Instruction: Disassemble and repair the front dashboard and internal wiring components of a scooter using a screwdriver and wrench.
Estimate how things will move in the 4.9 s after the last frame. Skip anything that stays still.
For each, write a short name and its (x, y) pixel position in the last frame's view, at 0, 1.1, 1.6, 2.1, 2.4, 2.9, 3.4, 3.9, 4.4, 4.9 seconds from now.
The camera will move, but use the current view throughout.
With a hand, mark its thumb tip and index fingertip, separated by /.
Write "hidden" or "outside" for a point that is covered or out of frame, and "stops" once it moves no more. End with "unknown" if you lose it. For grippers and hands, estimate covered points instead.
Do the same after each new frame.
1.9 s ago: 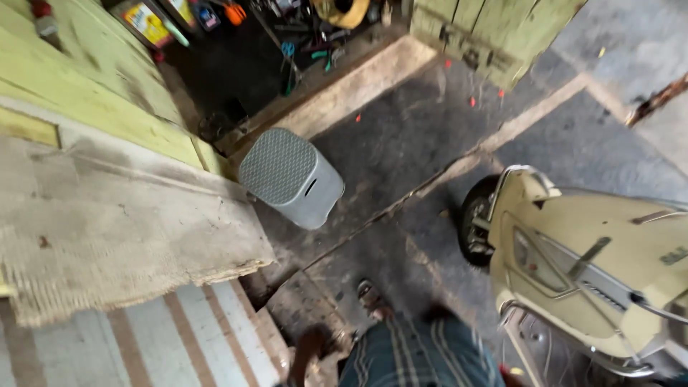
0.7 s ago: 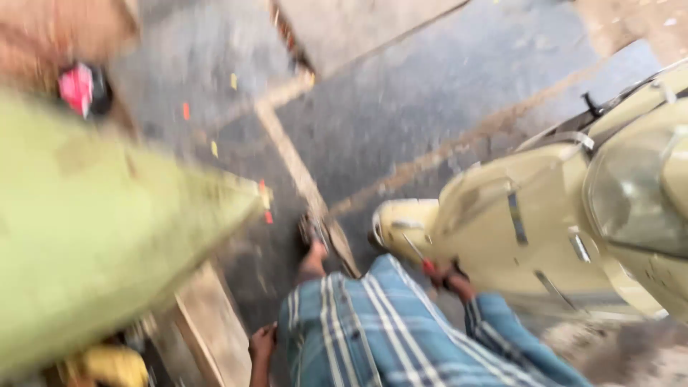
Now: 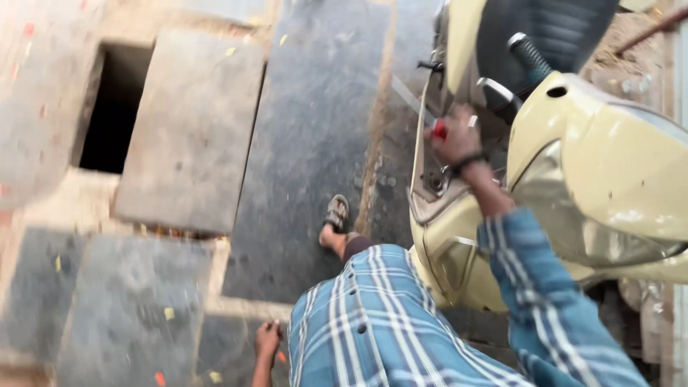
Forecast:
red-handled screwdriver: (435, 128) (528, 241) (513, 248) (388, 261) (379, 285) (429, 304) (468, 296) (487, 291) (482, 298) (467, 284)
left hand: (281, 320)/(282, 325) (314, 140)/(309, 143) (332, 155)/(329, 156) (408, 197)/(412, 210) (401, 212)/(408, 224) (467, 244)/(465, 252) (502, 265)/(502, 268) (512, 263)/(513, 266) (502, 263)/(503, 264) (491, 253)/(496, 255)
right hand: (432, 143)/(442, 137) (526, 245)/(536, 241) (505, 244)/(518, 251) (389, 268)/(390, 269) (384, 296)/(374, 289) (423, 307)/(429, 308) (462, 295)/(450, 299) (485, 291)/(479, 294) (482, 301)/(484, 301) (450, 286)/(466, 294)

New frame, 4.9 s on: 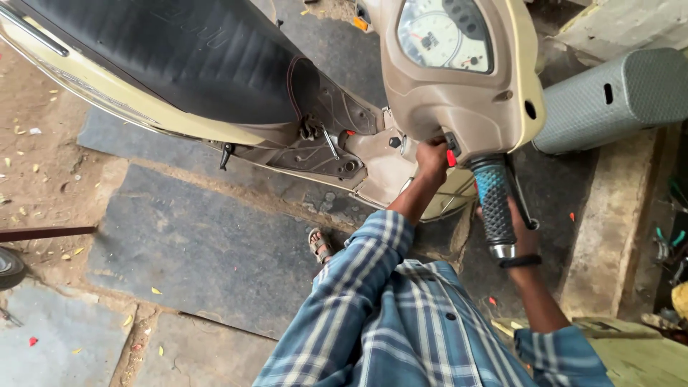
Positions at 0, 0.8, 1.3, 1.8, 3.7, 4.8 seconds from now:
red-handled screwdriver: (479, 189) (449, 222) (444, 213) (433, 234) (419, 236) (405, 227)
left hand: (447, 143)/(449, 137) (373, 173)/(389, 166) (380, 171)/(393, 164) (370, 182)/(385, 175) (345, 188)/(357, 183) (340, 175)/(354, 163)
right hand: (481, 217)/(492, 197) (462, 227)/(446, 231) (454, 232)/(447, 235) (461, 245)/(441, 261) (440, 247)/(419, 254) (411, 246)/(418, 236)

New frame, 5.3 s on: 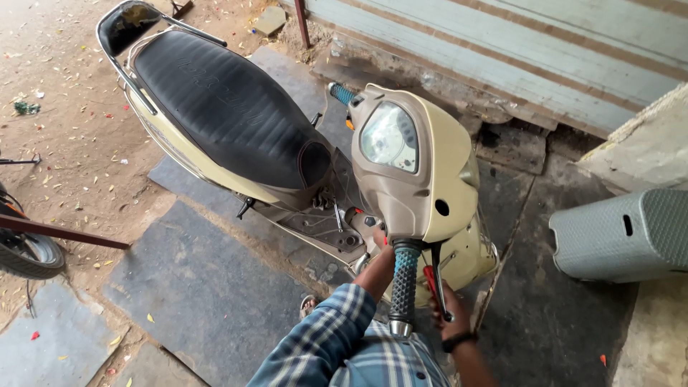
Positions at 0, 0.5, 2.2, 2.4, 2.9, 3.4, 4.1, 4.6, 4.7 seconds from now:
red-handled screwdriver: (429, 273) (438, 269) (429, 270) (423, 271) (419, 269) (415, 270) (416, 282) (420, 281) (422, 282)
left hand: (380, 218)/(402, 210) (389, 214)/(408, 208) (399, 220)/(398, 221) (389, 217)/(399, 217) (389, 217)/(394, 216) (377, 219)/(392, 213) (374, 268)/(366, 258) (428, 326)/(378, 274) (430, 330)/(380, 275)
right hand: (439, 287)/(441, 283) (449, 279)/(436, 279) (438, 274)/(422, 274) (436, 275)/(420, 273) (416, 280)/(425, 275) (425, 274)/(413, 278) (421, 278)/(408, 294) (429, 276)/(419, 287) (431, 276)/(421, 288)

